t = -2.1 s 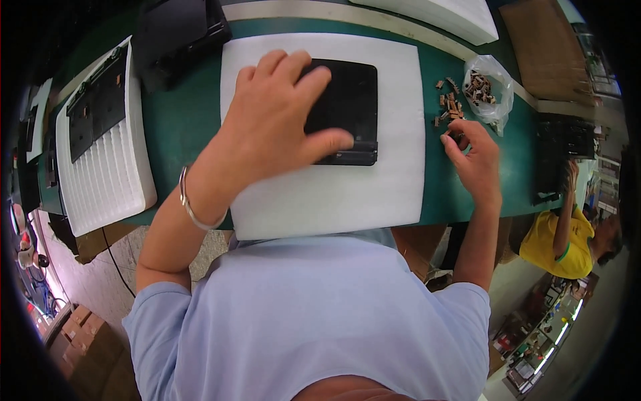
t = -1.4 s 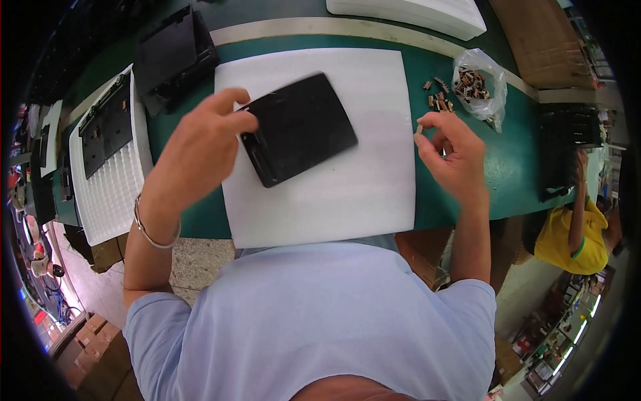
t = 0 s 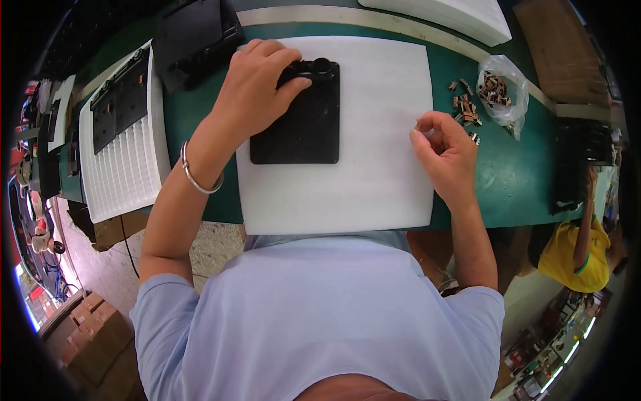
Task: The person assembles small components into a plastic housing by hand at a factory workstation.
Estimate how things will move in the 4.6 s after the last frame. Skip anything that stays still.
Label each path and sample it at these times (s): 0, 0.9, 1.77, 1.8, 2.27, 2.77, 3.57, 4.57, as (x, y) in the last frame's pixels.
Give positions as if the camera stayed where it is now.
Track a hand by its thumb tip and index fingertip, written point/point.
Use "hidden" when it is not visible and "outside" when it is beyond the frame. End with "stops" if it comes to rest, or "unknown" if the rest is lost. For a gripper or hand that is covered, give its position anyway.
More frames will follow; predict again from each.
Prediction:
black plastic housing: (295, 112) (322, 117) (323, 117) (323, 118) (324, 118) (325, 120) stops
small copper component: (416, 128) (397, 109) (402, 95) (402, 94) (404, 91) (394, 86) (394, 74) (361, 116)
left hand: (300, 82)/(297, 60) (328, 84)/(326, 63) stops
right hand: (414, 138)/(418, 126) (400, 119)/(401, 100) (411, 92)/(408, 86) (412, 92)/(408, 86) (414, 86)/(412, 83) (398, 100)/(401, 73) (394, 87)/(396, 72) (367, 125)/(368, 108)

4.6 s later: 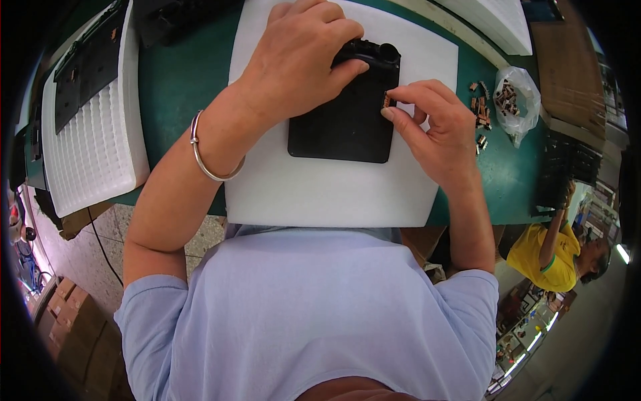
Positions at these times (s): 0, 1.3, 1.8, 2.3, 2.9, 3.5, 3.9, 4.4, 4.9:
round green component: hidden hidden hidden hidden hidden hidden outside (433, 58) (430, 66)
left hand: (360, 65)/(354, 40) (356, 63)/(358, 37) (357, 70)/(356, 45) (351, 63)/(352, 41) stops
right hand: (389, 112)/(393, 94) (392, 113)/(395, 98) (396, 115)/(396, 96) (494, 83)/(495, 80) (481, 15)/(479, 15) outside outside (441, 58)/(439, 66) (441, 70)/(435, 54)

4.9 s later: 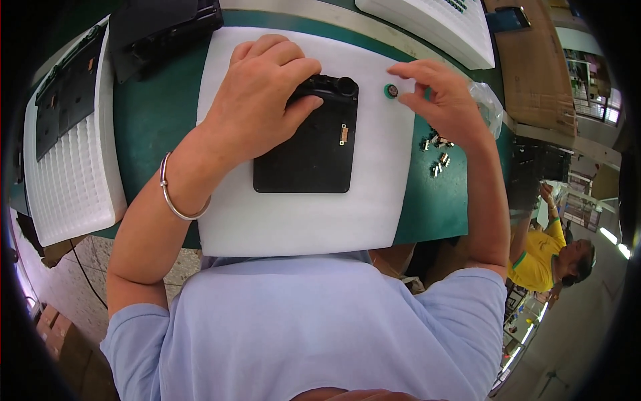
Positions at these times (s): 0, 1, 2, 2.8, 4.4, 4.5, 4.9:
round green component: (391, 91) (384, 97) (349, 84) (348, 86) (343, 83) (343, 83) (346, 88)
right hand: (402, 95)/(395, 79) (387, 106)/(389, 92) (355, 95)/(356, 77) (356, 97)/(352, 82) (350, 89)/(354, 83) (348, 89)/(355, 84) (368, 89)/(373, 70)

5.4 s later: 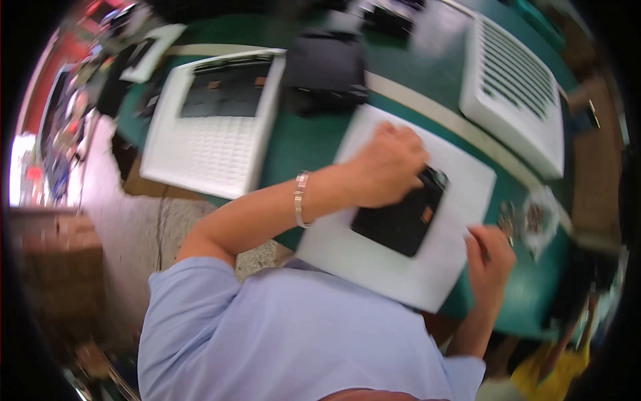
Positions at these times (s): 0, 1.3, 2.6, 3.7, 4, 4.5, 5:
black plastic housing: (401, 209) (167, 95) (173, 97) (175, 94) (174, 93) (174, 93) (167, 96)
small copper component: (428, 215) (181, 90) (185, 92) (184, 89) (182, 89) (181, 90) (176, 92)
round green component: (441, 178) (183, 68) (187, 71) (186, 69) (185, 69) (184, 69) (179, 71)
left hand: (409, 182)/(414, 166) (175, 76)/(176, 65) (183, 77)/(187, 64) (182, 74)/(185, 63) (183, 74)/(185, 62) (184, 74)/(185, 64) (150, 77)/(151, 69)
right hand: (470, 238)/(472, 229) (463, 215)/(465, 211) (460, 204)/(461, 199) (460, 202)/(461, 197) (460, 202)/(460, 198) (458, 204)/(458, 199) (463, 203)/(463, 199)

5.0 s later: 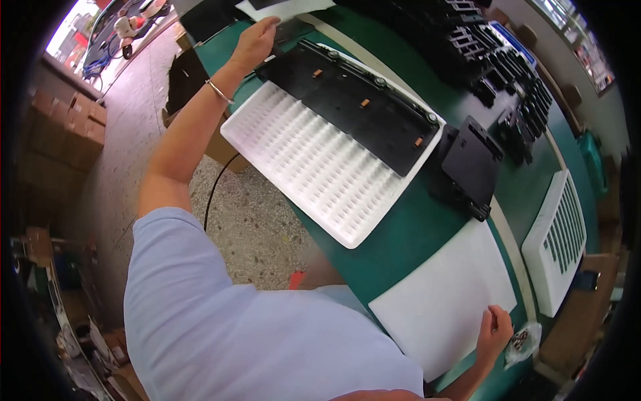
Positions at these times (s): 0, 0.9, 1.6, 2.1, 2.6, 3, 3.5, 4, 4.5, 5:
white foam tray: (330, 135) (331, 134) (329, 132) (324, 134) (324, 134) (322, 132) (321, 130) (322, 132) (319, 135) (314, 135)
left hand: (273, 28)/(277, 21) (272, 73)/(269, 70) (265, 86)/(264, 62) (255, 91)/(253, 69) (256, 88)/(252, 68) (261, 83)/(261, 63) (266, 73)/(267, 53) (268, 73)/(268, 52) (261, 77)/(262, 57) (254, 83)/(255, 65)
right hand: (488, 311)/(489, 308) (486, 312)/(488, 308) (485, 313)/(489, 309) (487, 313)/(490, 308) (488, 314)/(490, 309) (490, 314)/(493, 309) (490, 307)/(493, 302) (491, 302)/(494, 298) (492, 302)/(495, 297) (482, 277)/(485, 267)

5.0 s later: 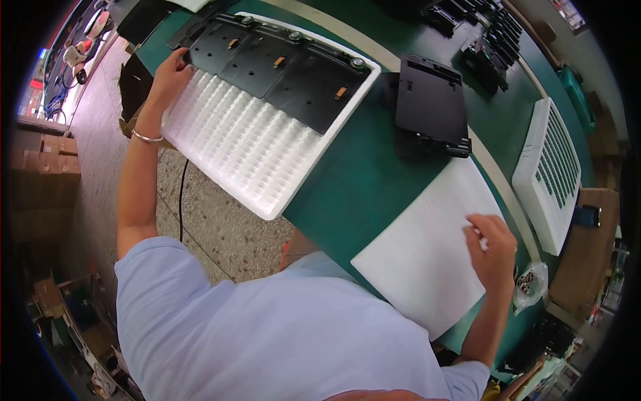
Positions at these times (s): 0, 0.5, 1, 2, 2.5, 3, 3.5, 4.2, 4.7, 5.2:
black plastic housing: (433, 103) (433, 103) (433, 103) (445, 90) (440, 92) (544, 258) (449, 286) (460, 275) (452, 278) (463, 273)
white foam tray: (260, 103) (268, 108) (277, 104) (260, 102) stops
left hand: (190, 69)/(189, 51) (192, 74)/(190, 55) (201, 60)/(201, 40) (284, 44)/(299, 26) (432, 104)/(411, 93) (524, 258)/(523, 183) (446, 249)/(461, 229) (453, 241)/(460, 222) (463, 255)/(468, 242) (454, 246)/(470, 236)
right hand: (467, 229)/(469, 216) (392, 184)/(396, 156) (404, 165)/(415, 144) (483, 109)/(477, 109) (449, 81)/(458, 82) (511, 246)/(528, 243) (469, 294)/(489, 278) (489, 297)/(498, 287) (491, 287)/(497, 278) (495, 263)/(499, 255)

